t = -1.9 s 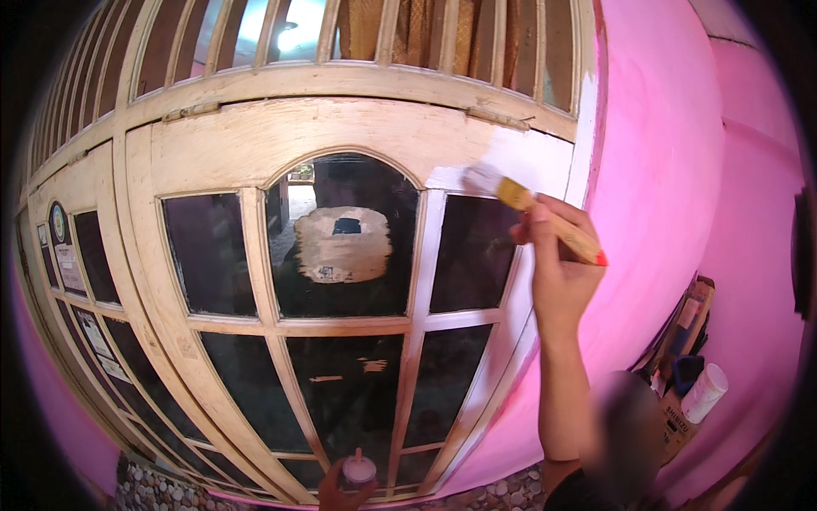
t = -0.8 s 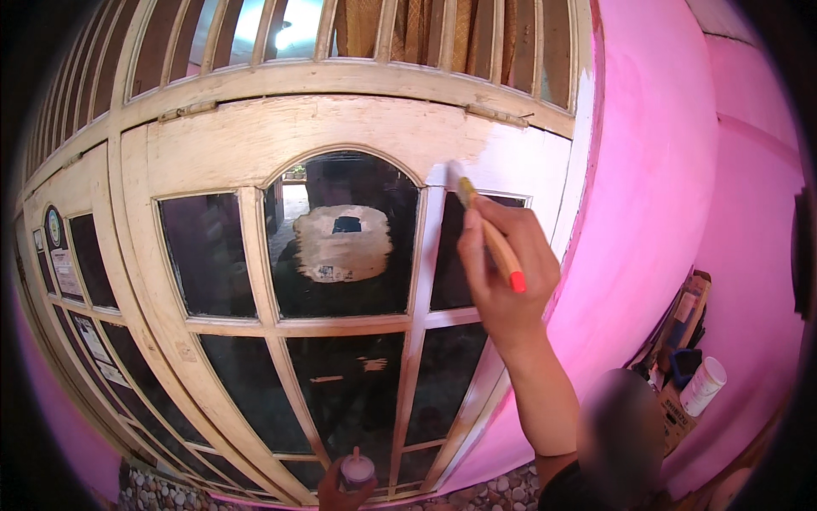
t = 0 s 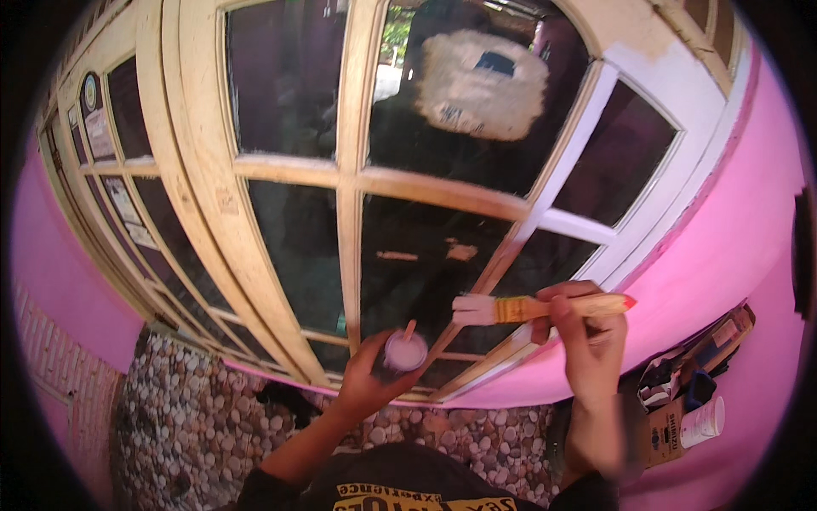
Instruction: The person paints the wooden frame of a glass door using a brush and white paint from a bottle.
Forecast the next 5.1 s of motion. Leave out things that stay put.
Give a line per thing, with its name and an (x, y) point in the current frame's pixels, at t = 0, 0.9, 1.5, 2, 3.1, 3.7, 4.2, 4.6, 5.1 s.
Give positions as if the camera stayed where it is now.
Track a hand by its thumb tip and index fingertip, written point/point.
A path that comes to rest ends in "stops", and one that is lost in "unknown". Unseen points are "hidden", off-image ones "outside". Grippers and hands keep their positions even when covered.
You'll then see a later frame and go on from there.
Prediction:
wooden paintbrush with red tip: (543, 308) (461, 324) (480, 318) (528, 287) (727, 99) (738, 113) (734, 110) (711, 86) (729, 81)
small plastic paint container with stir stick: (402, 354) (410, 352) (416, 344) (408, 346) (390, 370) (391, 372) (390, 369) stops
left hand: (415, 376)/(393, 332) (426, 373)/(403, 329) (431, 366)/(407, 321) (426, 370)/(399, 326) (408, 386)/(385, 345) (406, 388)/(383, 349) (405, 384)/(384, 347) (402, 378)/(382, 343) (400, 375)/(381, 340)
right hand: (559, 298)/(546, 296) (455, 323)/(455, 318) (503, 300)/(491, 308) (557, 277)/(539, 279) (732, 85)/(716, 83) (741, 104)/(730, 101) (737, 103)/(727, 102) (717, 86)/(708, 85) (735, 79)/(723, 76)

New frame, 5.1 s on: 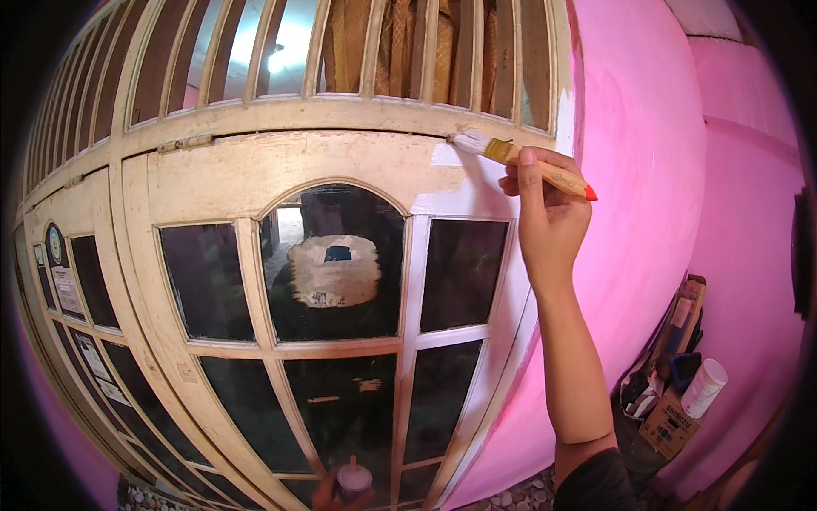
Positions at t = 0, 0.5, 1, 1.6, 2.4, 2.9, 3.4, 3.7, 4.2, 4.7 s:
wooden paintbrush with red tip: (526, 161) (530, 167) (542, 176) (513, 189) (529, 201) (529, 206) (534, 204) (536, 202) (543, 204) (547, 206)
right hand: (528, 157)/(522, 159) (525, 165)/(522, 161) (535, 178)/(531, 169) (505, 202)/(511, 177) (519, 214)/(525, 192) (520, 218)/(527, 194) (528, 217)/(537, 194) (527, 217)/(535, 195) (534, 217)/(541, 196) (536, 217)/(544, 197)

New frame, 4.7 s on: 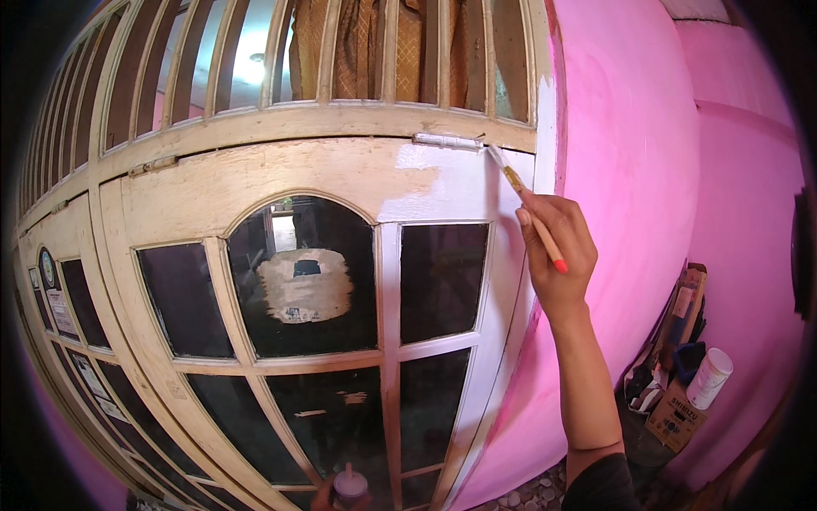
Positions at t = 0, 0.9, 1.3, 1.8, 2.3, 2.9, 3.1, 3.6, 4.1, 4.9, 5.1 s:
wooden paintbrush with red tip: (527, 202) (451, 182) (479, 182) (483, 185) (490, 184) (467, 182) (484, 194) (484, 206) (507, 203) (498, 207) (526, 197)
right hand: (516, 214)/(524, 192) (451, 187)/(448, 178) (478, 182)/(472, 180) (484, 184)/(480, 182) (493, 181)/(487, 181) (469, 179)/(467, 177) (480, 192)/(479, 190) (479, 205)/(474, 208) (505, 203)/(500, 206) (475, 217)/(485, 197) (512, 208)/(518, 184)

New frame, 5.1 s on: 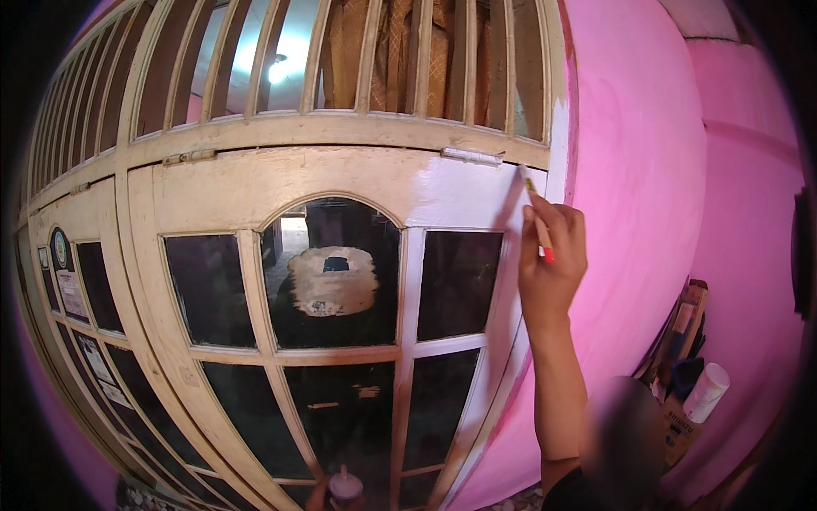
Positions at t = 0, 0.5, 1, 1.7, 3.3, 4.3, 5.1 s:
wooden paintbrush with red tip: (537, 211) (469, 260) (442, 409) (399, 449) (476, 313) (471, 194) (469, 195)
small plastic paint container with stir stick: (345, 489) (344, 491) (362, 481) (370, 475) (370, 481) (358, 490) (357, 490)
left hand: (360, 499)/(335, 478) (360, 501)/(335, 479) (379, 496)/(350, 468) (389, 491)/(359, 459) (389, 494)/(360, 468) (379, 500)/(348, 474) (375, 501)/(345, 476)
right hand: (524, 220)/(531, 199) (460, 268)/(467, 247) (453, 403)/(447, 400) (393, 449)/(395, 448) (501, 302)/(484, 301) (467, 193)/(462, 193) (467, 194)/(464, 193)

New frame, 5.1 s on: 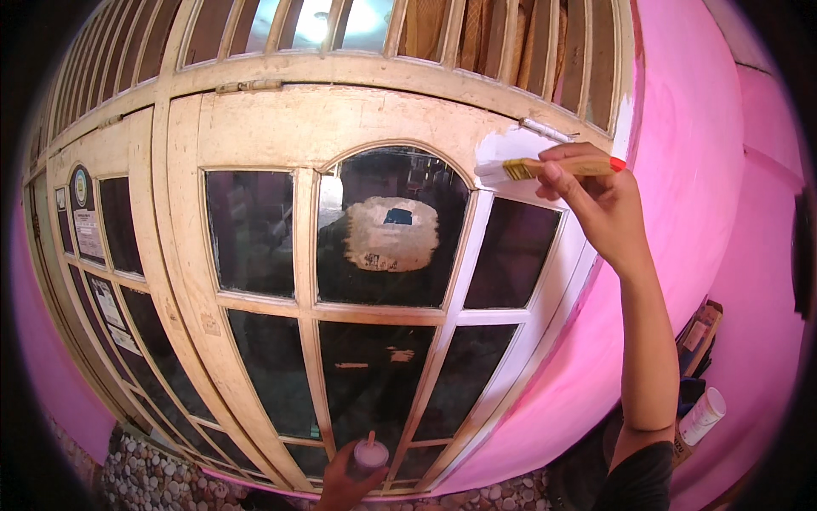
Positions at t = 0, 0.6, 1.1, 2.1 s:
wooden paintbrush with red tip: (549, 167) (565, 115) (573, 113) (577, 120)
right hand: (550, 166)/(543, 164) (561, 114)/(555, 111) (572, 110)/(563, 113) (571, 124)/(566, 126)

